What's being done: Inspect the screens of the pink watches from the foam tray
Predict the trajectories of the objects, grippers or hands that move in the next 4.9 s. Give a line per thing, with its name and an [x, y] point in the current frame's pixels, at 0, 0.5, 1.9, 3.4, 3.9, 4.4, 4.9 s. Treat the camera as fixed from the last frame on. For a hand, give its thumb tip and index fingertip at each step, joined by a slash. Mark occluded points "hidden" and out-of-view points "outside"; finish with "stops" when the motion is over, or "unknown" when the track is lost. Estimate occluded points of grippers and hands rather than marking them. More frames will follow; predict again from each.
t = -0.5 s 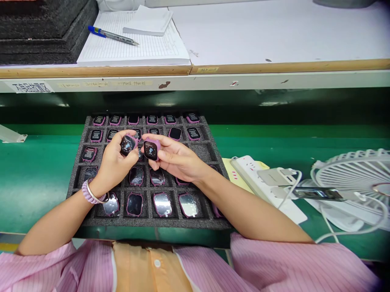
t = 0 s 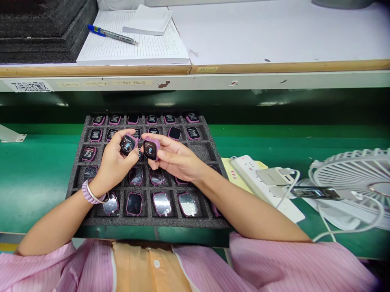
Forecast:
pink smartwatch: [127, 144] [128, 145] [138, 145] [140, 146] [141, 149] [140, 146] [139, 143]
pink smartwatch: [151, 149] [150, 149] [156, 144] [157, 144] [159, 146] [158, 144] [157, 142]
left hand: [135, 149]/[134, 132] [137, 149]/[135, 132] [141, 148]/[136, 135] [144, 153]/[139, 137] [142, 150]/[141, 139] [144, 149]/[140, 137] [142, 147]/[139, 133]
right hand: [154, 154]/[143, 137] [155, 154]/[143, 138] [153, 152]/[149, 134] stops

